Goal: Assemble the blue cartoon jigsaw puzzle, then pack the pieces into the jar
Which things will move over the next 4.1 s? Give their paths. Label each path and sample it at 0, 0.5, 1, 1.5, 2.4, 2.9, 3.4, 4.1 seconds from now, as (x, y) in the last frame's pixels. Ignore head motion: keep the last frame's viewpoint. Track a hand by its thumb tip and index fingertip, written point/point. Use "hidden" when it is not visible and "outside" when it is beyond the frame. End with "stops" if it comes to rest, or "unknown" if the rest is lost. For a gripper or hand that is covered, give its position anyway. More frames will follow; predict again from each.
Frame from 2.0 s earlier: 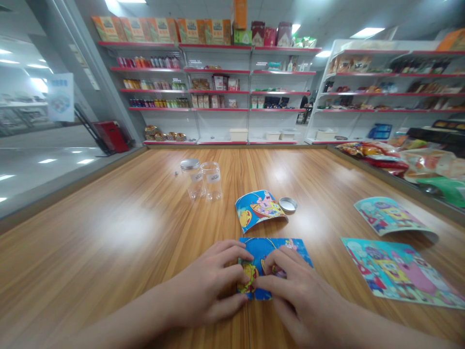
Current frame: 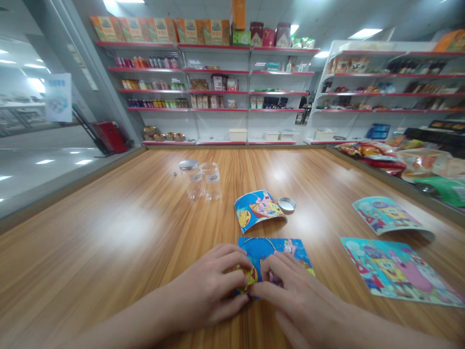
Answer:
left hand: (248, 297)/(249, 293) (244, 302)/(251, 305) (247, 298)/(257, 251) (249, 295)/(255, 244) (238, 300)/(256, 258) (236, 321)/(260, 323) (228, 296)/(208, 321) (240, 319)/(260, 323)
right hand: (282, 307)/(259, 304) (282, 306)/(261, 302) (265, 290)/(255, 249) (263, 287)/(257, 244) (302, 303)/(287, 259) (313, 306)/(296, 294) (351, 253)/(359, 309) (307, 297)/(333, 321)

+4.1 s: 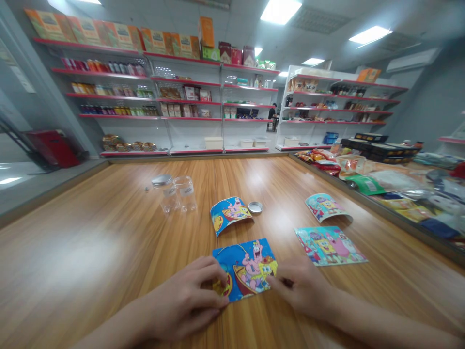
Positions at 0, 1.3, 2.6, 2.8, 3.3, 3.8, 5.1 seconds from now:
curled blue cartoon picture sheet: (230, 213) (230, 213) (230, 213) (230, 213) (230, 213) hidden (244, 208)
clear plastic jar without lid: (186, 196) (186, 196) (186, 196) (186, 193) (190, 191) (199, 191) (223, 236)
left hand: (216, 308)/(231, 307) (230, 264)/(237, 236) (201, 212)/(183, 202) (198, 205)/(181, 202) (200, 196)/(185, 192) (209, 197)/(198, 197) (226, 252)/(234, 238)
right hand: (269, 279)/(287, 293) (262, 300)/(252, 253) (259, 290)/(251, 250) (259, 285)/(252, 251) (260, 277)/(255, 254) unknown

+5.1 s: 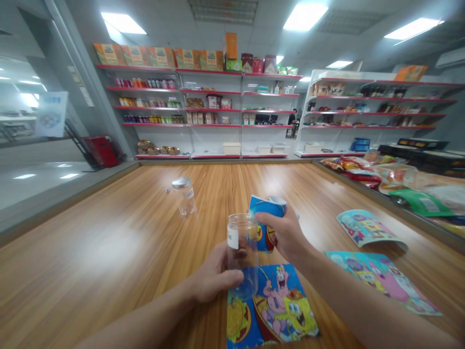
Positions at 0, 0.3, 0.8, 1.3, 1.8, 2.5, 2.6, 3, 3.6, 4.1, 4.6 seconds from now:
blue cartoon jigsaw puzzle: (267, 304) (267, 304) (267, 304) (267, 304) (267, 304) (259, 321) (258, 320) (254, 317) (255, 326) (254, 328) (255, 330)
curled blue cartoon picture sheet: (266, 222) (286, 209) (269, 227) (249, 244) (241, 237) (230, 225) stops
clear plastic jar without lid: (243, 255) (247, 254) (252, 255) (245, 246) (239, 239) (230, 223) stops
left hand: (245, 274)/(253, 257) (255, 277)/(257, 248) (259, 281)/(257, 253) (248, 256)/(245, 232) (245, 249)/(240, 230) (228, 266)/(226, 259) (229, 283)/(227, 275) (226, 289)/(229, 286) (229, 275)/(224, 277) (224, 260)/(220, 257) unknown
right hand: (255, 213)/(261, 209) (275, 194)/(283, 176) (265, 209)/(265, 208) (270, 240)/(256, 246) (270, 263)/(250, 260) outside/(249, 285) (251, 335)/(248, 285) (250, 293)/(243, 289) (247, 287)/(242, 285) (241, 300)/(241, 287) (241, 301)/(240, 290)

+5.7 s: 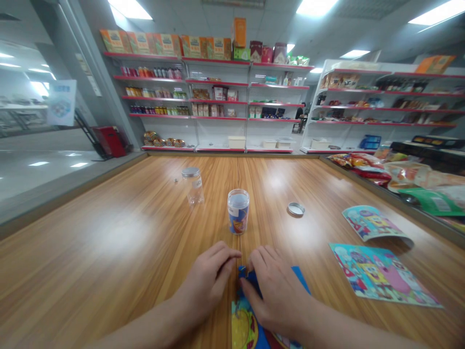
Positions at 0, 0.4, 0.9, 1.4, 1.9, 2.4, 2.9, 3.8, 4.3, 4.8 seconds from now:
blue cartoon jigsaw puzzle: (262, 312) (263, 313) (275, 314) (266, 291) (264, 298) (252, 280) (258, 288) (245, 284) (231, 255) (238, 189)
curled blue cartoon picture sheet: (238, 213) (238, 213) (238, 213) (238, 213) (238, 213) (238, 213) (238, 213) (238, 213) (238, 213) (248, 242)
clear plastic jar without lid: (238, 211) (238, 211) (238, 211) (238, 211) (238, 211) (238, 211) (238, 211) (238, 211) (238, 211) (248, 240)
left hand: (236, 260)/(243, 260) (236, 278)/(244, 275) (236, 259)/(227, 266) (247, 251)/(248, 279) (277, 275)/(270, 275) unknown
right hand: (246, 279)/(249, 276) (246, 280)/(252, 282) (247, 268)/(260, 275) (266, 232)/(273, 250) (257, 232)/(256, 249) (243, 281)/(229, 257) (280, 326)/(271, 273) (244, 284)/(234, 269) (237, 228)/(247, 199) (247, 256)/(244, 229)

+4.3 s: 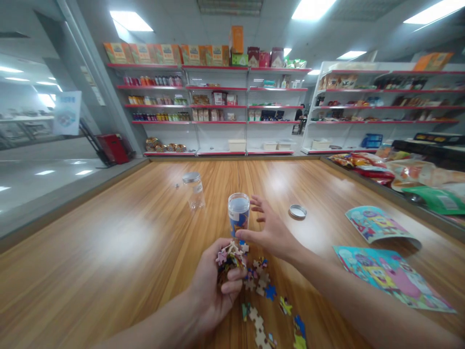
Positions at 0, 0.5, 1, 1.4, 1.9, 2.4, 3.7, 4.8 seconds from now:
blue cartoon jigsaw puzzle: (232, 260) (237, 193) (251, 214) (259, 212) (265, 304) (265, 304) (256, 285) (254, 312)
curled blue cartoon picture sheet: (239, 217) (248, 246) (250, 251) (253, 248) (252, 247) (257, 230) (256, 195) (247, 204)
clear plastic jar without lid: (239, 215) (248, 244) (250, 250) (253, 247) (252, 246) (257, 228) (255, 194) (247, 203)
left hand: (233, 242)/(237, 251) (254, 186)/(246, 193) (269, 224)/(261, 205) (280, 209)/(273, 214) (272, 211)/(262, 225) (216, 255)/(220, 231) (245, 181)/(240, 179) (252, 200)/(257, 188)
right hand: (238, 232)/(247, 203) (248, 261)/(244, 233) (247, 258)/(249, 234) (245, 258)/(247, 235) (247, 259)/(249, 236) (272, 253)/(275, 225) (254, 301)/(242, 249) outside/(233, 285)

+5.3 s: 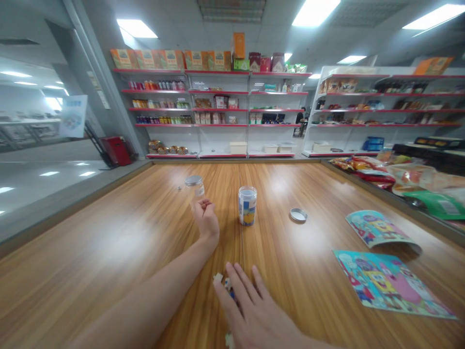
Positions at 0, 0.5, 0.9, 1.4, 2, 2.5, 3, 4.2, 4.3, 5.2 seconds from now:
blue cartoon jigsaw puzzle: (231, 295) (243, 302) (250, 299) (274, 279) (276, 289) (273, 305) (269, 303) (255, 270) (251, 226) (253, 301)
curled blue cartoon picture sheet: (247, 208) (247, 208) (247, 208) (247, 208) (247, 208) (247, 208) (265, 228) (269, 239) (266, 245) (267, 240)
clear plastic jar without lid: (247, 207) (247, 207) (247, 207) (247, 207) (247, 207) (247, 207) (265, 226) (269, 237) (266, 243) (267, 238)
left hand: (211, 200)/(209, 200) (213, 203)/(215, 208) (212, 316)/(235, 279) (286, 304)/(287, 262) (281, 294)/(285, 285) (278, 284)/(273, 288) outside/(293, 290) (274, 260)/(270, 271) (274, 217)/(267, 233) (227, 306)/(238, 274)
right hand: (223, 329)/(214, 284) (237, 325)/(228, 285) (251, 329)/(245, 264) (290, 243)/(273, 242) (276, 257)/(264, 257) (260, 225)/(268, 211) (255, 243)/(259, 235) (258, 260)/(262, 248) (254, 264)/(256, 247) (256, 261)/(260, 249)

